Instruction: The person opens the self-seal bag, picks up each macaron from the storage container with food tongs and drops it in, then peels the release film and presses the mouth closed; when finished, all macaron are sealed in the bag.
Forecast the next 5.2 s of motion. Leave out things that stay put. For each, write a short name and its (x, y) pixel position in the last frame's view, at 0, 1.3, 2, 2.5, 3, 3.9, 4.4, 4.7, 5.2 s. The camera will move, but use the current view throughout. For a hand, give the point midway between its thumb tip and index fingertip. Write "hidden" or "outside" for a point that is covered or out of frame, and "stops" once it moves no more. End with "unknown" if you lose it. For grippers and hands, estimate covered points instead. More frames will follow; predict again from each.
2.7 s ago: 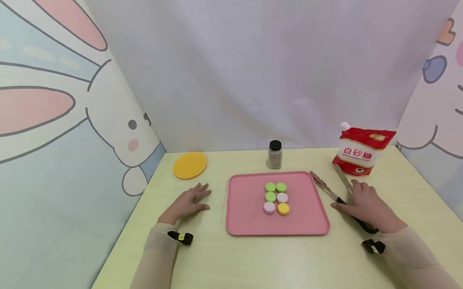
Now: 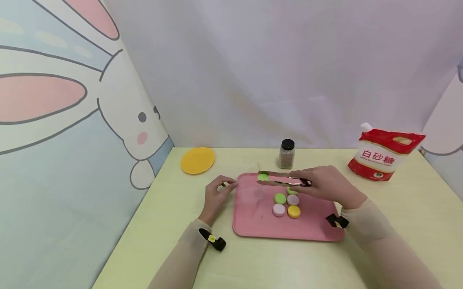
clear self-seal bag: (239, 187) (234, 187) (237, 185) (238, 187) (238, 185) (237, 186) (236, 186) (228, 187) (226, 189)
metal food tongs: (287, 180) (239, 185) (283, 181) (316, 189) (315, 191) (320, 185) (297, 182) (280, 178) (260, 189)
green macaron: (263, 177) hidden (228, 191) (229, 192) (228, 192) (228, 192) hidden hidden hidden
green macaron: (292, 190) (292, 190) (292, 190) (292, 190) (292, 190) (299, 174) (276, 174) (260, 173) (244, 188)
right hand: (293, 187) (244, 190) (290, 188) (330, 201) (329, 205) (331, 201) (312, 197) (289, 189) (277, 199)

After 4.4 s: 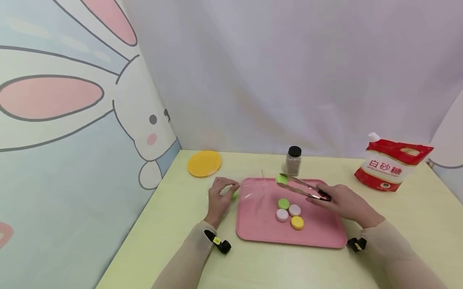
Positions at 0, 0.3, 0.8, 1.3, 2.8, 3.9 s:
clear self-seal bag: (243, 189) (235, 190) (233, 191) (235, 191) (244, 194) (245, 190)
metal food tongs: (304, 188) (286, 183) (267, 194) (258, 191) (267, 193) (302, 193)
green macaron: (283, 179) (267, 178) (251, 191) (241, 189) (243, 195) (240, 193)
left hand: (238, 186) (237, 187) (236, 186) (236, 185) (244, 190) (226, 179)
right hand: (318, 203) (296, 194) (283, 204) (274, 203) (284, 208) (316, 211)

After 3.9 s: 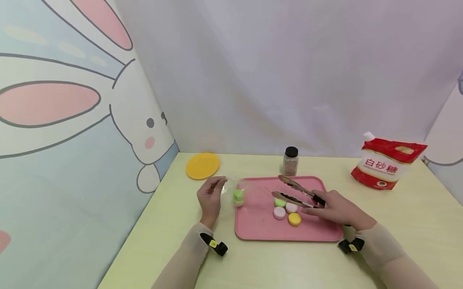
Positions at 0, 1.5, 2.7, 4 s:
green macaron: (280, 202) (280, 202) (281, 192) (282, 191)
left hand: (223, 181) (239, 189) stops

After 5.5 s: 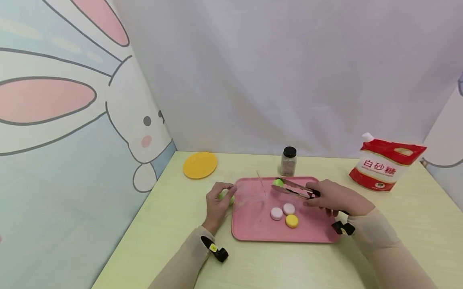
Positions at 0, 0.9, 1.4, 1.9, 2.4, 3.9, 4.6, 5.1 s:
metal food tongs: (297, 189) (296, 187) (288, 190) (271, 193) (255, 189) (244, 191) (250, 195) (257, 194)
green macaron: (279, 183) (279, 181) (271, 184) (255, 189) (249, 199) hidden (227, 198) hidden
right hand: (309, 205) (308, 203) (303, 207) (286, 207) (270, 204) (255, 203) (263, 205) (275, 206)

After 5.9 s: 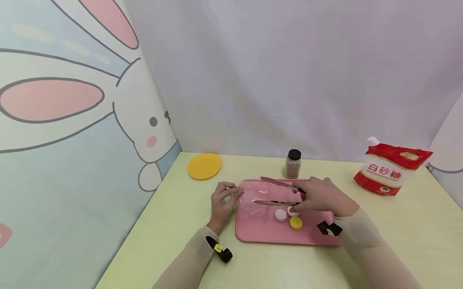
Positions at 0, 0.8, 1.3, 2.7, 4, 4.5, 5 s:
metal food tongs: (280, 193) (312, 203) (300, 211) (306, 204) (310, 202) (312, 198) (301, 197)
pale pink macaron: (281, 215) (281, 215) (281, 215) (288, 201) (291, 199) (291, 194) (281, 194)
pale pink macaron: (292, 212) (292, 212) (292, 212) (300, 208) (304, 210) stops
right hand: (295, 206) (325, 218) (316, 224) (322, 218) (326, 218) (327, 215) (316, 212)

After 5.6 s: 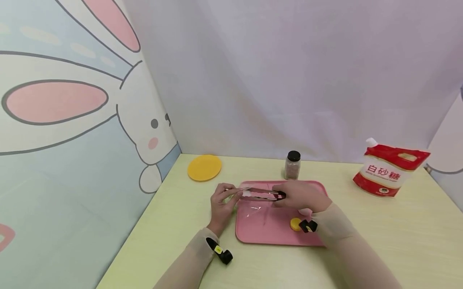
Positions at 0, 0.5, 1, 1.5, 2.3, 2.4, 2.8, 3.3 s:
metal food tongs: (263, 194) (255, 198) (255, 199) (255, 199) (260, 197) (260, 197) (262, 198) (278, 197)
pale pink macaron: (246, 193) hidden hidden hidden (242, 201) stops
right hand: (278, 206) (270, 209) (269, 209) (271, 209) (273, 208) (273, 209) (277, 209) (291, 209)

